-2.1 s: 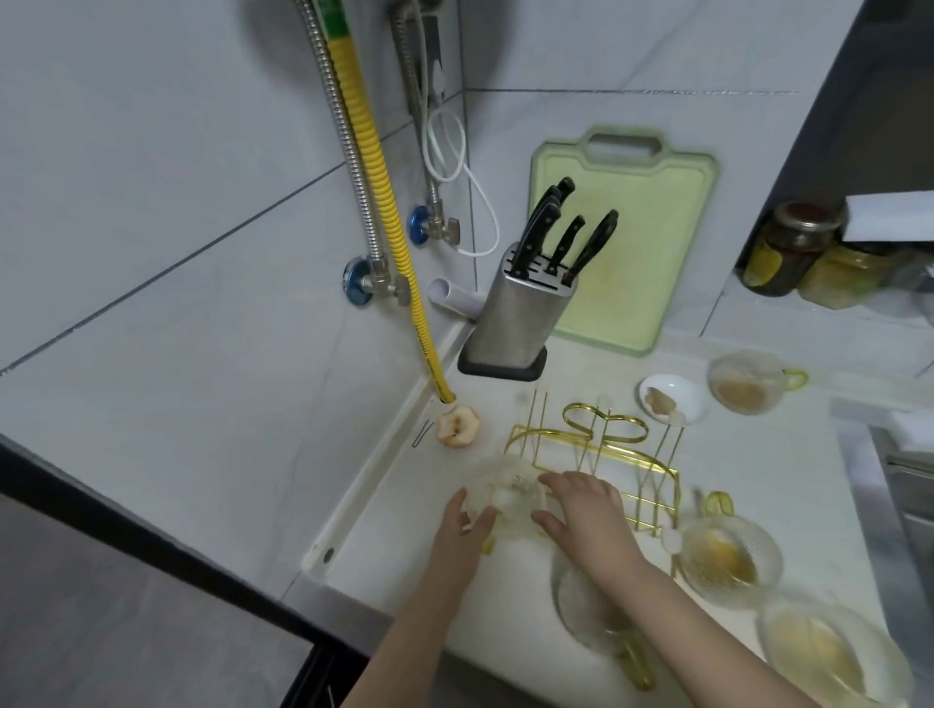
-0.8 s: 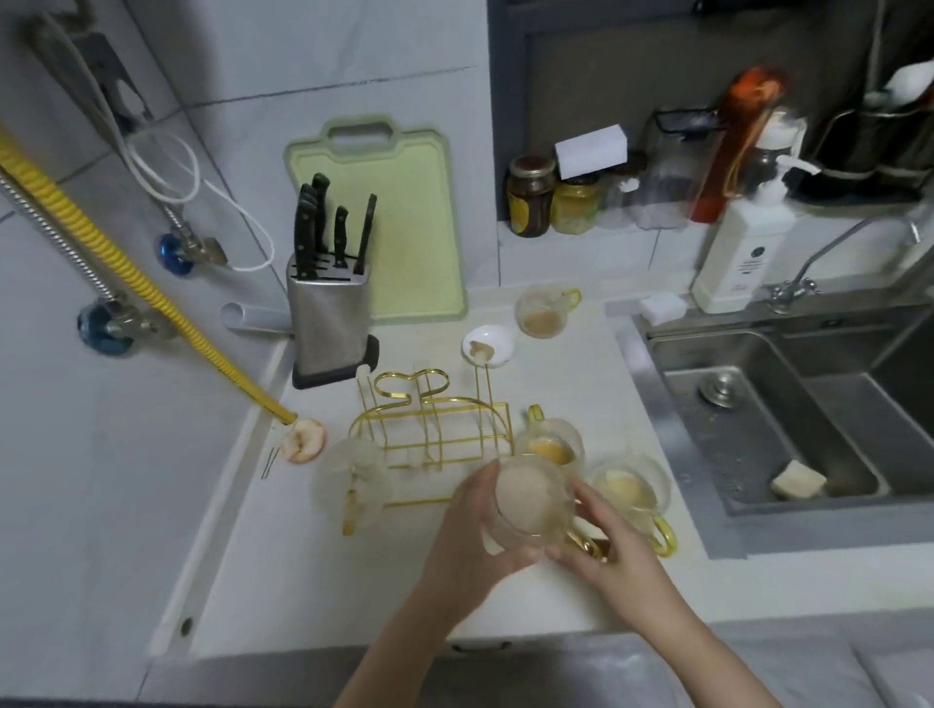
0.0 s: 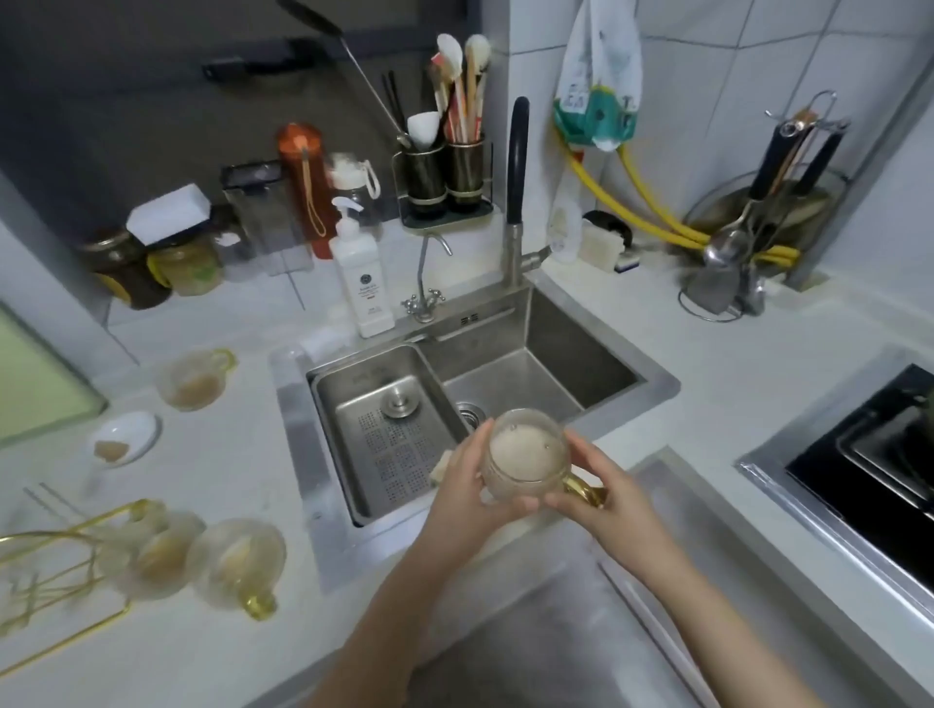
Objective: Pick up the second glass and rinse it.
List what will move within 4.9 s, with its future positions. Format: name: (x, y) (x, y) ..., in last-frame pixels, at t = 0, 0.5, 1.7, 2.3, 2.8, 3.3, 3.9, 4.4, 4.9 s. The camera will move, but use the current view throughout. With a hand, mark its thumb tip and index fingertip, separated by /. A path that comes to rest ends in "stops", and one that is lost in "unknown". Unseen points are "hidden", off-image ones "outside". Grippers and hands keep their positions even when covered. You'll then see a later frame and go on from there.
textured glass mug with yellow handle: (525, 457) (561, 372) (536, 342) (532, 321) (533, 312) (523, 295) (523, 267) (530, 255) (530, 261)
left hand: (548, 499)/(512, 418) (563, 407)/(557, 365) (505, 328)/(517, 364) (514, 310)/(514, 326) (519, 300)/(495, 310) (545, 310)/(506, 298) (543, 282)/(499, 263) (547, 274)/(509, 250) (552, 275)/(508, 259)
right hand: (542, 499)/(553, 431) (571, 393)/(587, 368) (536, 320)/(541, 338) (537, 296)/(538, 329) (538, 310)/(534, 313) (545, 306)/(534, 292) (547, 244)/(545, 243) (553, 246)/(546, 249) (553, 249)/(546, 254)

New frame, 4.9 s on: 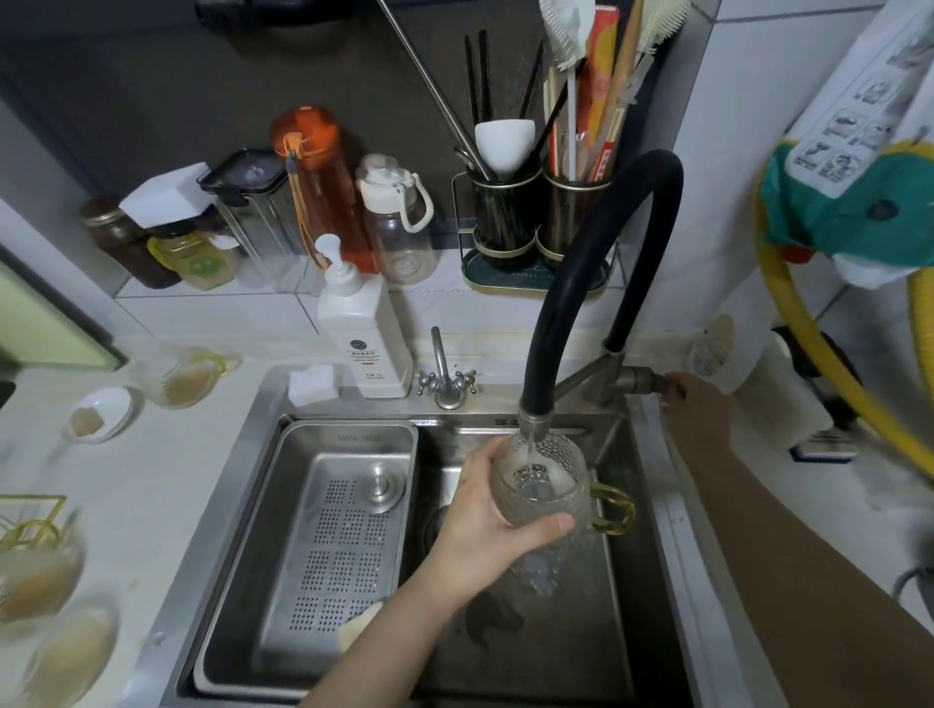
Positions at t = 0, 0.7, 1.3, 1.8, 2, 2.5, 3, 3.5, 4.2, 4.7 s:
textured glass mug with yellow handle: (540, 483) (539, 483) (513, 489) (528, 495) (526, 477) (522, 502) (514, 504) (500, 507) (532, 486) (516, 484)
left hand: (574, 524)/(522, 441) (572, 525)/(519, 440) (530, 530)/(512, 472) (540, 536)/(522, 440) (536, 515)/(510, 430) (522, 507)/(506, 444) (496, 454)/(482, 473) (493, 475)/(477, 451) (561, 527)/(511, 428) (479, 420)/(503, 450)
right hand: (675, 388)/(663, 385) (674, 388)/(662, 392) (534, 514)/(530, 469) (542, 530)/(547, 471) (532, 501)/(543, 448) (536, 519)/(540, 477) (508, 493)/(537, 464) (498, 468)/(538, 427) (566, 447)/(544, 464) (572, 448)/(556, 478)

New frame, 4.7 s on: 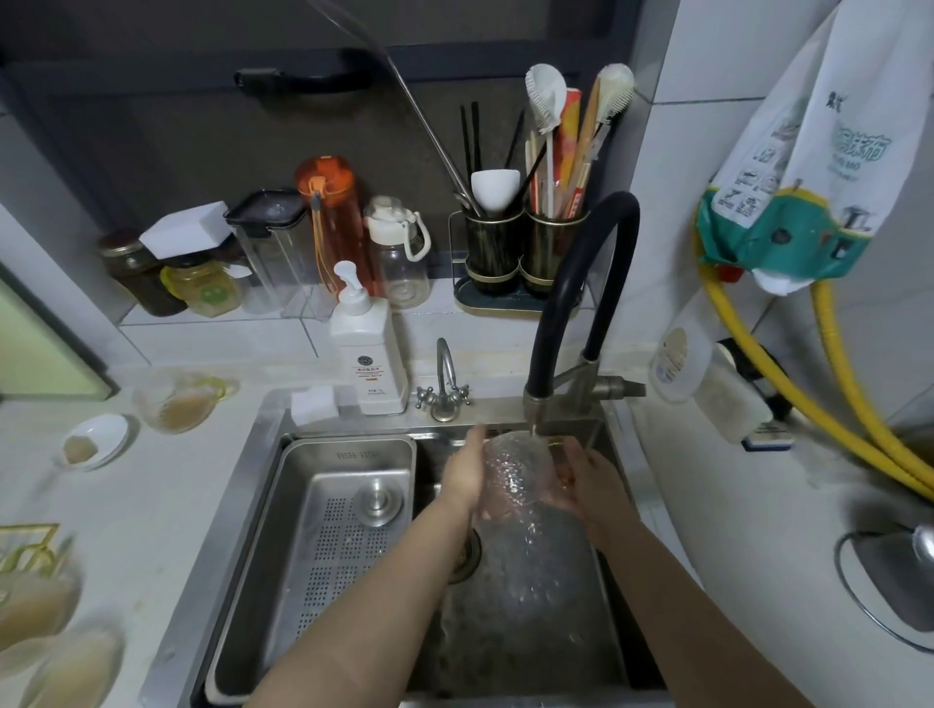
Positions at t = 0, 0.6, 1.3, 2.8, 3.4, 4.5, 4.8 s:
textured glass mug with yellow handle: (517, 473) (501, 485) (506, 480) (497, 464) (511, 458) (508, 454) (504, 470)
left hand: (483, 417)/(503, 446) (468, 436)/(492, 469) (508, 442)/(487, 431) (507, 422)/(485, 425) (529, 467)/(506, 412) (511, 420)/(504, 412) (502, 419)/(521, 444)
right hand: (563, 438)/(551, 465) (521, 443)/(519, 445) (544, 455)/(536, 466) (515, 456)/(507, 452) (524, 442)/(508, 443) (508, 442)/(494, 448) (497, 450)/(487, 465)

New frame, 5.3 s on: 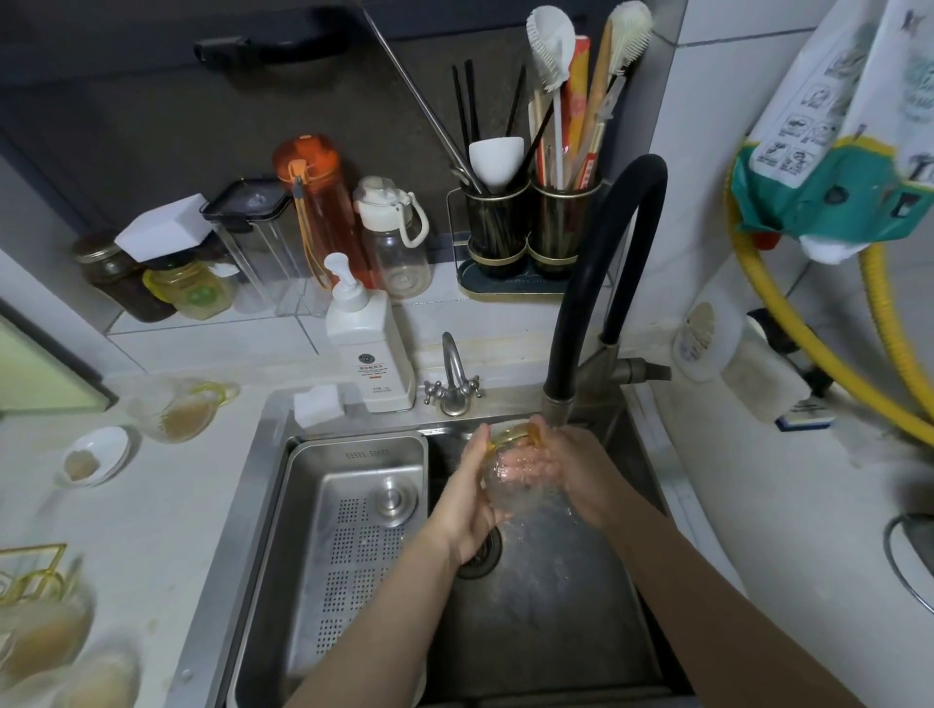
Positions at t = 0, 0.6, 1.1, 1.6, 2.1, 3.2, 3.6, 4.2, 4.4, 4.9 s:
textured glass mug with yellow handle: (521, 469) (508, 467) (533, 479) (521, 465) (521, 471) (570, 455) (555, 473) (541, 508) (540, 508) (525, 524)
left hand: (490, 427)/(523, 444) (506, 421)/(509, 432) (557, 517)/(532, 436) (556, 520)/(501, 423) (538, 517)/(503, 438) (605, 498)/(566, 408) (586, 510)/(544, 437) (544, 484)/(519, 467) (554, 520)/(527, 452) (518, 506)/(513, 464)
right hand: (526, 417)/(508, 441) (496, 463)/(484, 463) (529, 428)/(511, 447) (498, 476)/(508, 493) (540, 487)/(547, 432) (622, 385)/(637, 371) (594, 471)/(583, 436) (549, 525)/(554, 489) (560, 510)/(569, 474) (540, 512)/(554, 494)

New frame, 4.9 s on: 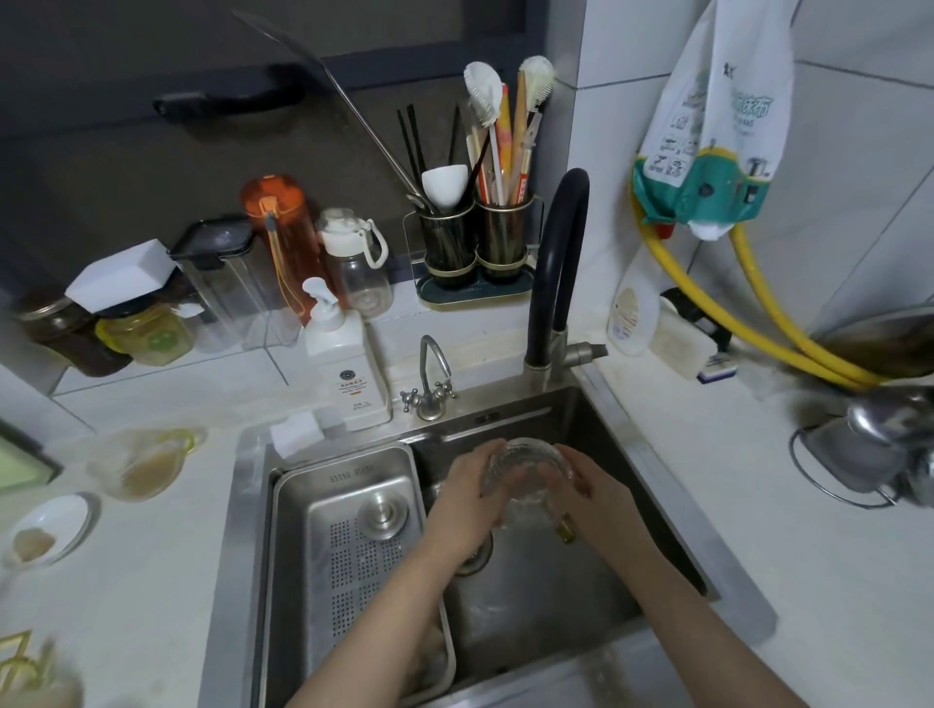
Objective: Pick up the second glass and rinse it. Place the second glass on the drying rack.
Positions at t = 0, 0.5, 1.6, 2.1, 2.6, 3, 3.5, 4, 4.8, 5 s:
textured glass mug with yellow handle: (525, 482) (508, 521) (437, 572) outside outside outside outside outside outside outside
left hand: (518, 466)/(505, 435) (497, 503)/(500, 501) (431, 596)/(391, 557) outside outside outside outside outside outside outside
right hand: (537, 466)/(544, 454) (523, 497)/(535, 489) (456, 590)/(454, 548) outside outside outside outside outside outside outside

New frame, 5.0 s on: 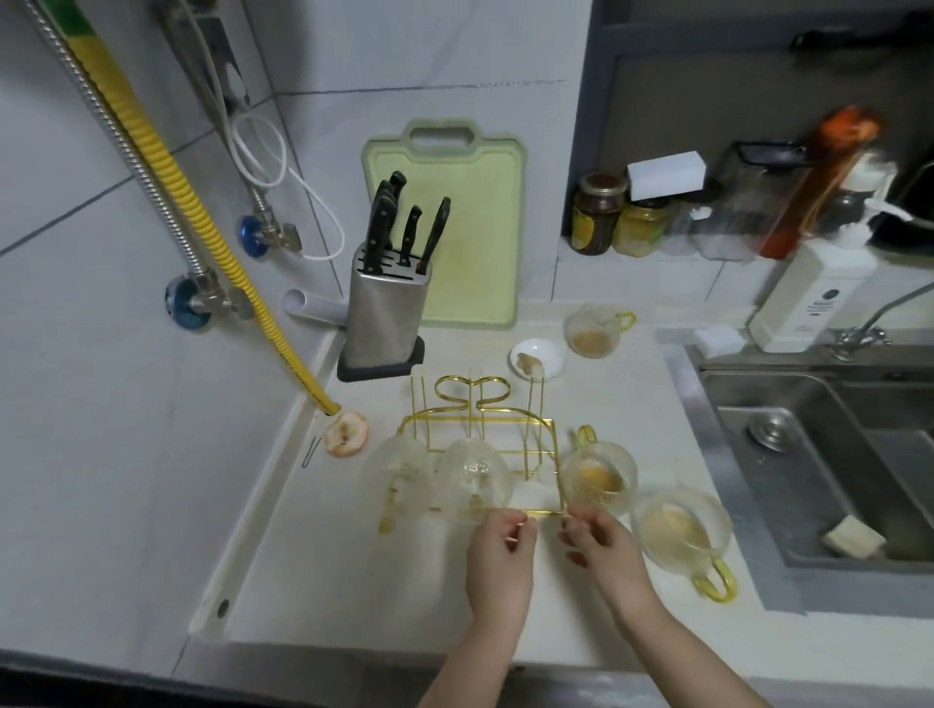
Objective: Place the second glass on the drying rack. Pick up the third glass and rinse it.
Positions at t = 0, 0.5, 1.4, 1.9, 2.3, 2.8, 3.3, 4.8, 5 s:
textured glass mug with yellow handle: (682, 530) (686, 526) (730, 500) (897, 481) outside outside outside outside outside
left hand: (532, 522)/(531, 527) (672, 549)/(666, 516) (763, 514)/(720, 483) outside/(882, 438) outside outside outside outside outside
right hand: (572, 524)/(565, 520) (724, 542)/(723, 534) (800, 532)/(785, 511) outside outside outside outside outside outside

